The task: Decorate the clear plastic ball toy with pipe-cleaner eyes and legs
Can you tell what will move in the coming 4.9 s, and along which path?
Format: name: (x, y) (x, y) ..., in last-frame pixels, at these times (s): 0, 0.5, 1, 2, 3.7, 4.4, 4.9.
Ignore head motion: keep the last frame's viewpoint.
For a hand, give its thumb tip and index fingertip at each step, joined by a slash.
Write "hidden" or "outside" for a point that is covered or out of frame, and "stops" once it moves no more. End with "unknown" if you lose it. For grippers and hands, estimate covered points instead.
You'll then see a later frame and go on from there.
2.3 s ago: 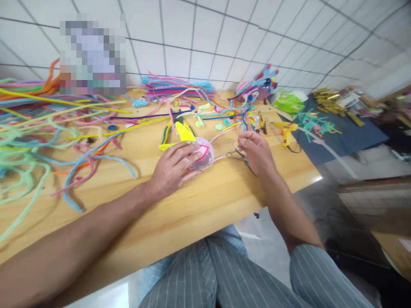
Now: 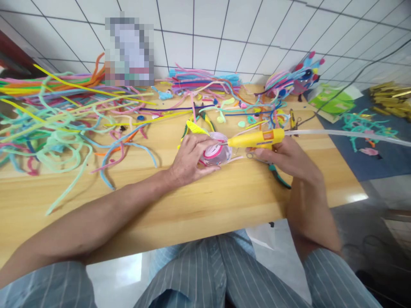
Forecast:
yellow hot glue gun: (260, 139) hidden hidden (258, 138) hidden (326, 136) (326, 136)
left hand: (219, 166)/(219, 141) (220, 168)/(219, 142) (220, 167)/(220, 144) (220, 167)/(220, 144) (219, 167)/(216, 143) (221, 169)/(216, 152) (220, 168)/(217, 152)

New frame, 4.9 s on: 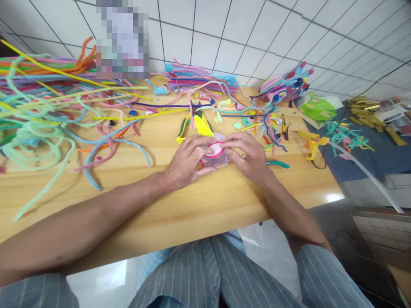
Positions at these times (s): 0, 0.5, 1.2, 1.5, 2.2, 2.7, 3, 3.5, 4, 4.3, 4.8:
teal-handled pliers: (274, 163) (274, 163) (274, 163) (274, 163) (274, 163) (277, 170) (264, 155) (254, 155) stops
right hand: (224, 149)/(218, 148) (225, 152)/(217, 150) (225, 153)/(215, 148) (223, 153)/(217, 145) (263, 158)/(269, 146) (270, 173)/(273, 162) (254, 159)/(250, 148) (244, 162)/(239, 152) stops

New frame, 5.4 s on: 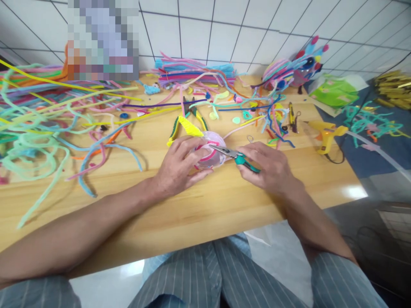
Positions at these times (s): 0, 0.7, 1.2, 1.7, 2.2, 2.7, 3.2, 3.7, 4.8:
teal-handled pliers: (240, 158) (285, 168) (296, 166) stops
small metal scissors: (250, 140) (250, 140) (250, 140) (249, 129) (255, 142) (247, 140) (245, 140) (243, 142) (242, 152)
right hand: (242, 161)/(236, 152) (276, 170)/(270, 159) (251, 139)/(249, 136) (253, 137)/(251, 142) (261, 140)/(258, 143) (254, 140)/(250, 138) (262, 142)/(254, 139) (260, 140)/(254, 139) (248, 143)/(243, 142)

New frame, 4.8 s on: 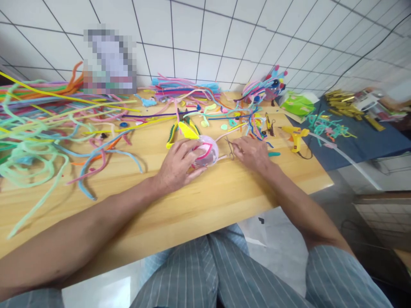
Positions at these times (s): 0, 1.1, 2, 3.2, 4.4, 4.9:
small metal scissors: (231, 150) (227, 138) (223, 153) (224, 151) (222, 155) (222, 155)
left hand: (204, 166)/(207, 151) (205, 169)/(207, 156) (203, 168)/(205, 155) (203, 168)/(206, 154) (200, 170)/(201, 161) (200, 170)/(201, 161)
right hand: (236, 145)/(232, 145) (226, 148)/(226, 139) (228, 159)/(221, 155) (228, 157)/(226, 155) (228, 161)/(224, 161) (229, 162)/(226, 160)

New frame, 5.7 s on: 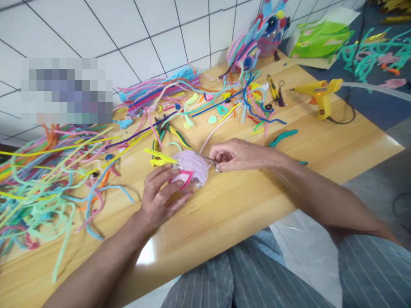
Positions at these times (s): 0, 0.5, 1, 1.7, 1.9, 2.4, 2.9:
clear plastic ball toy with yellow ears: (191, 170) (186, 167) (176, 159) (177, 160) (177, 161) (193, 171) (196, 159)
small metal scissors: (212, 162) (211, 157) (207, 162) (206, 156) (210, 154) (234, 123) hidden
left hand: (188, 188)/(181, 184) (185, 183)/(174, 174) (174, 170)/(160, 155) (178, 170)/(163, 156) (179, 172)/(164, 158) (196, 189)/(197, 180) (161, 178)/(142, 157)
right hand: (218, 170)/(215, 168) (216, 164)/(212, 158) (212, 165)/(205, 158) (208, 159)/(204, 158) (211, 155)/(207, 153) (230, 123)/(229, 115) (196, 177)/(194, 140)

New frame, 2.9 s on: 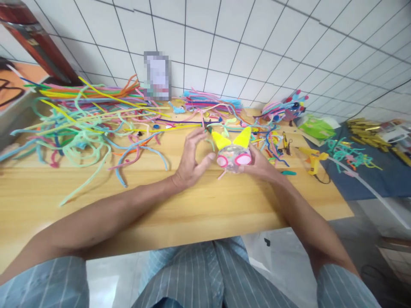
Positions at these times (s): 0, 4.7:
clear plastic ball toy with yellow ears: (233, 157) (210, 134)
left hand: (214, 157)/(209, 138) (207, 142)/(203, 129)

